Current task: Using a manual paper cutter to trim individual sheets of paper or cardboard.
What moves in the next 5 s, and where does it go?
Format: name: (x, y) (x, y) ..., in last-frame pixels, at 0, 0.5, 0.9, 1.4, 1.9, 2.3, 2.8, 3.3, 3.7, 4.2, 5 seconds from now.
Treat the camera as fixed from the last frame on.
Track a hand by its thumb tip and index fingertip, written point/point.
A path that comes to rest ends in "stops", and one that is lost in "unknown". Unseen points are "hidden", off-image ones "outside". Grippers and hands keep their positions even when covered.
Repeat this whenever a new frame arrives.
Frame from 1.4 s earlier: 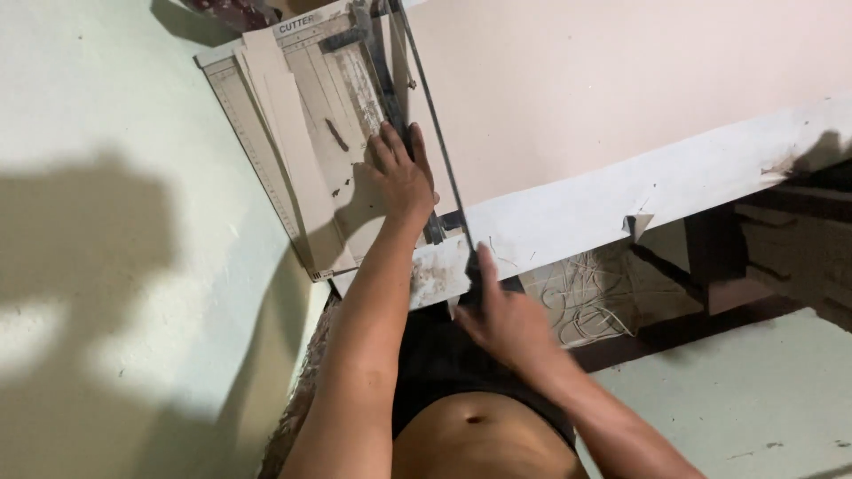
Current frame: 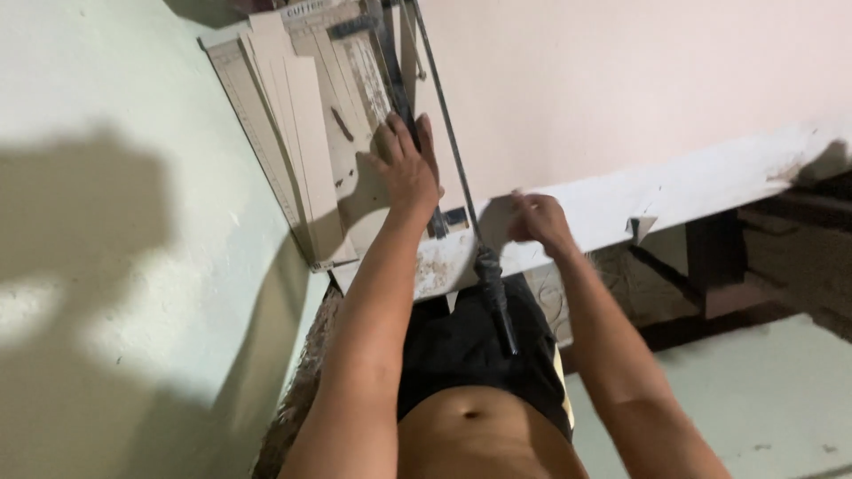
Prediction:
paper cutter blade arm with black handle: (463, 186) (446, 152) (464, 185) (464, 185) (464, 185) (464, 185) (455, 153) (463, 182) (463, 182) (448, 143) (465, 180)
large beige cardboard sheet: (626, 90) (631, 85) (631, 85) (635, 73) (623, 77) (637, 86) (637, 86) (652, 83) (638, 86) (642, 82) (656, 100)
narrow cardboard strip: hidden (425, 112) (419, 136) (312, 153) hidden hidden hidden hidden hidden hidden hidden
narrow cardboard strip: hidden hidden hidden hidden hidden hidden (435, 116) (316, 158) hidden hidden hidden
narrow cardboard strip: hidden hidden hidden hidden hidden hidden hidden hidden hidden (427, 107) (308, 151)
left hand: (440, 191)/(421, 119) (434, 188)/(417, 117) (446, 215)/(445, 223) (354, 165)/(286, 117) (407, 146)/(376, 96) (433, 183)/(417, 113) (435, 181)/(424, 109) (345, 225)/(345, 233) (455, 186)/(425, 132) (438, 186)/(419, 114) (354, 215)/(374, 200)
right hand: (509, 190)/(507, 209) (472, 266)/(483, 229) (554, 202)/(542, 201) (571, 159)/(573, 167) (540, 185)/(546, 179) (513, 213)/(515, 208) (470, 286)/(492, 245) (565, 172)/(566, 185) (529, 183)/(528, 188) (476, 270)/(488, 228) (578, 198)/(583, 198)

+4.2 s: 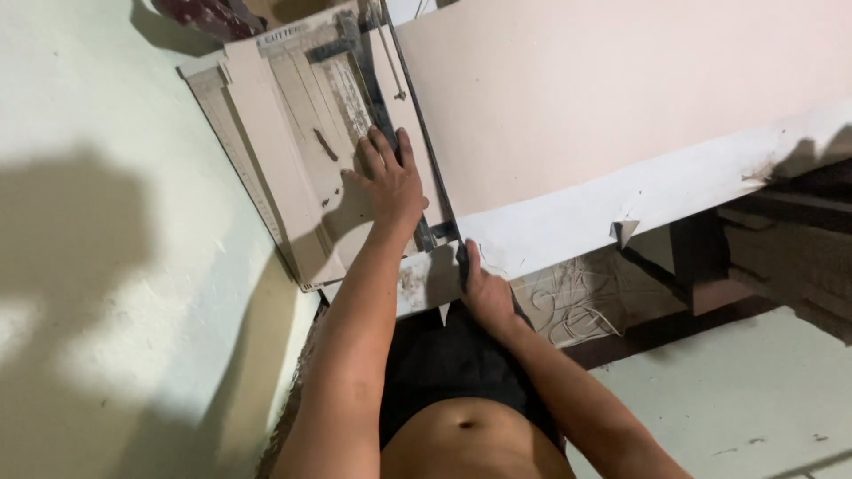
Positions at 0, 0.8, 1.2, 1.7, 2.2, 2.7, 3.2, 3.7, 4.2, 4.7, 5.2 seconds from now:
paper cutter blade arm with black handle: (430, 160) (448, 196) (448, 196) (432, 159) (448, 200) (448, 200) (433, 165) (447, 198) (447, 198) (448, 197) (434, 163)
large beige cardboard sheet: (612, 96) (627, 112) (616, 101) (613, 94) (624, 88) (618, 100) (623, 97) (623, 97) (600, 95) (610, 99) (610, 99)
narrow cardboard strip: (407, 126) (291, 175) hidden hidden hidden hidden hidden hidden hidden hidden hidden
narrow cardboard strip: hidden hidden hidden (408, 124) (376, 156) hidden hidden hidden hidden hidden hidden
narrow cardboard strip: hidden hidden hidden hidden hidden hidden (410, 128) (402, 141) (277, 167) stops
left hand: (422, 202)/(400, 134) (341, 235)/(360, 219) (427, 202)/(401, 134) (422, 200)/(401, 128) (410, 241)/(411, 250) (436, 211)/(416, 148) (428, 206)/(407, 138) (440, 225)/(427, 232) (364, 224)/(384, 185) (425, 204)/(403, 139) (426, 206)/(405, 135)
right hand: (464, 283)/(473, 241) (559, 208)/(565, 207) (520, 194)/(521, 204) (466, 283)/(472, 240) (551, 177)/(547, 191) (516, 204)/(517, 204) (468, 286)/(479, 245) (522, 230)/(514, 229) (511, 199)/(513, 200) (446, 318)/(488, 242) (463, 284)/(470, 247)

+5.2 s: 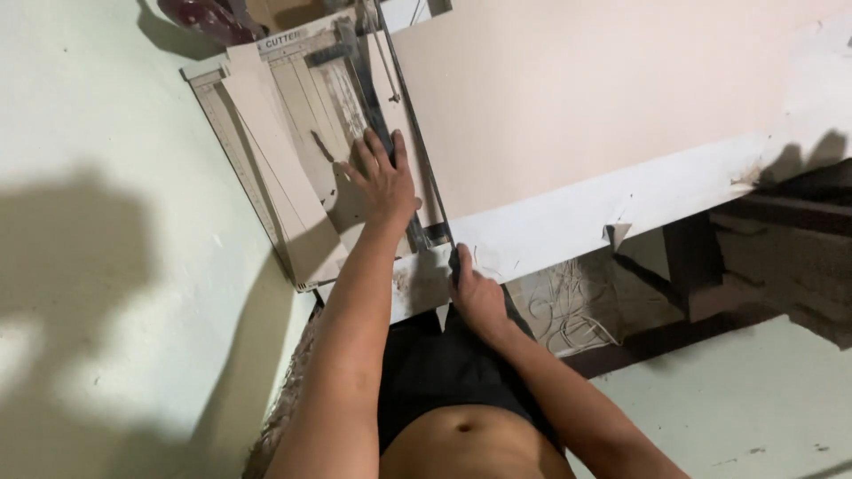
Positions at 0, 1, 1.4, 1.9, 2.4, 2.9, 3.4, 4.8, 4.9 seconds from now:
paper cutter blade arm with black handle: (426, 162) (440, 196) (440, 196) (432, 173) (442, 195) (442, 195) (428, 165) (441, 198) (441, 192)
large beige cardboard sheet: (596, 96) (578, 101) (585, 97) (585, 97) (585, 97) (566, 95) (555, 94) stops
narrow cardboard strip: (403, 128) (303, 164) (309, 163) (309, 163) hidden hidden hidden hidden hidden
narrow cardboard strip: hidden hidden hidden (402, 129) (306, 154) (303, 161) (303, 161) hidden hidden
left hand: (417, 204)/(396, 134) (378, 214)/(388, 179) (419, 199)/(395, 133) (419, 203)/(401, 132) (354, 242)/(351, 246) (430, 201)/(401, 153) (418, 204)/(400, 140) stops
right hand: (453, 281)/(461, 244) (513, 203)/(516, 201) (497, 207)/(491, 223) (451, 298)/(470, 249) (531, 187)/(545, 198) (508, 196)/(510, 195) (443, 284)/(462, 252) (481, 237)/(489, 229) (449, 292)/(487, 238)

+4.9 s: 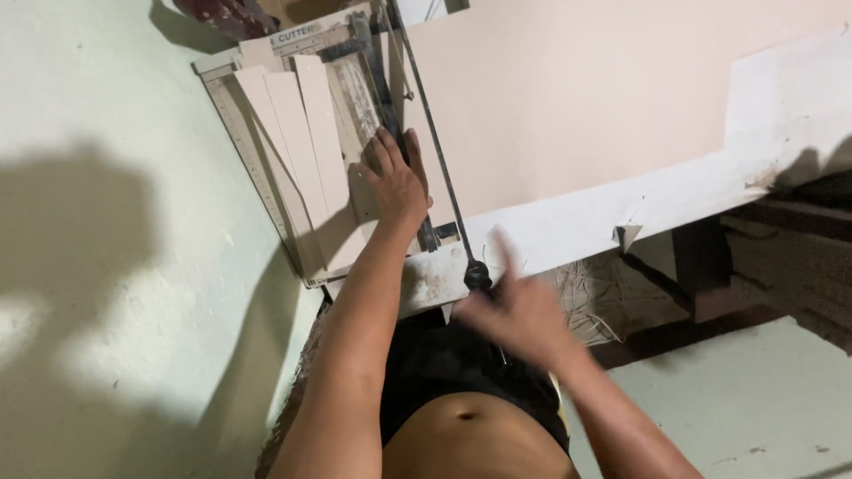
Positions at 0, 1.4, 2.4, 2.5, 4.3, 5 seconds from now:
large beige cardboard sheet: (570, 101) (558, 110) (565, 113) (565, 113) (699, 121) (642, 96)
narrow cardboard strip: hidden hidden (413, 143) (383, 146) hidden hidden
left hand: (427, 201)/(407, 136) (439, 206)/(410, 141) (448, 215)/(438, 230) (424, 228)/(421, 244) (341, 240)/(290, 226) (326, 213)/(281, 210)
right hand: (459, 297)/(497, 242) (514, 200)/(512, 210) (487, 317)/(492, 265) (495, 309)/(491, 268) outside (593, 183)/(599, 191)

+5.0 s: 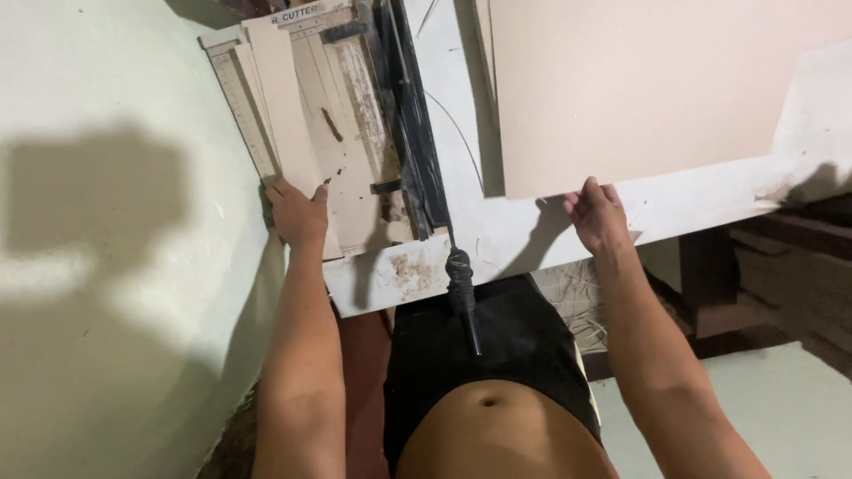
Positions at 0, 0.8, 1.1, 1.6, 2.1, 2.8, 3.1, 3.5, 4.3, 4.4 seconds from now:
paper cutter blade arm with black handle: (441, 186) (441, 186) (441, 186) (441, 171) (441, 188) (445, 186) (445, 186) (434, 153) (446, 184) (446, 184)
large beige cardboard sheet: (646, 90) (542, 103) (536, 103) (536, 103) (536, 103) (538, 102) (540, 95) (540, 95) (529, 99) (533, 93)
left hand: (321, 189)/(278, 183) (424, 187)/(407, 120) (416, 185)/(402, 115) (420, 187)/(405, 117) (433, 189)/(425, 190) (416, 187)/(404, 127) (420, 186)/(402, 128) (418, 187)/(407, 118) (373, 186)/(379, 148) (411, 186)/(399, 124)
right hand: (592, 179)/(599, 188) (501, 189)/(506, 191) (477, 210)/(481, 213) (448, 272)/(461, 238) (462, 273)/(476, 244) (504, 197)/(506, 198) (475, 213)/(483, 216) (448, 278)/(467, 235) (499, 192)/(498, 202) (494, 189)/(492, 197)

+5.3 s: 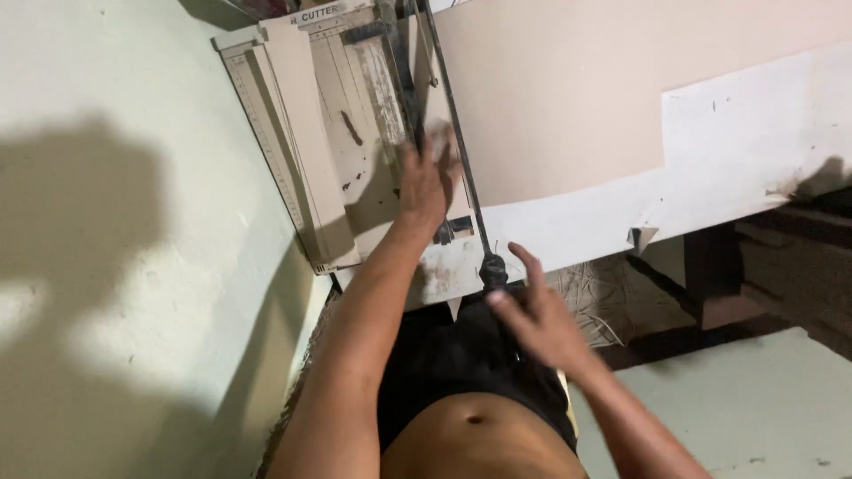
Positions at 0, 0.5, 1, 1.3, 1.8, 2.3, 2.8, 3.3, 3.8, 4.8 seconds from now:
paper cutter blade arm with black handle: (473, 189) (471, 190) (471, 190) (459, 161) (469, 189) (469, 189) (469, 189) (469, 189) (469, 189) (466, 175)
large beige cardboard sheet: (552, 96) (551, 116) (532, 101) (532, 101) (532, 101) (535, 97) (521, 45) (509, 49) (539, 72) (530, 104)
narrow cardboard strip: (439, 117) (322, 141) (325, 143) (325, 143) (325, 143) hidden hidden hidden hidden hidden
narrow cardboard strip: hidden hidden hidden (435, 117) (435, 125) (321, 133) hidden hidden hidden hidden
left hand: (456, 185)/(451, 158) (355, 214)/(362, 209) (437, 190)/(425, 123) (439, 193)/(427, 126) (450, 201)/(451, 204) (356, 194)/(353, 171) (320, 130)/(258, 93) (327, 165)/(274, 134) (385, 169)/(348, 120) (439, 194)/(432, 127)
right hand: (490, 292)/(506, 249) (549, 204)/(556, 209) (506, 200)/(504, 221) (466, 283)/(484, 242) (510, 249)/(497, 243) (476, 223)/(475, 215) (472, 159)/(470, 160) (443, 178)/(442, 171) (555, 181)/(560, 187) (478, 297)/(491, 246)

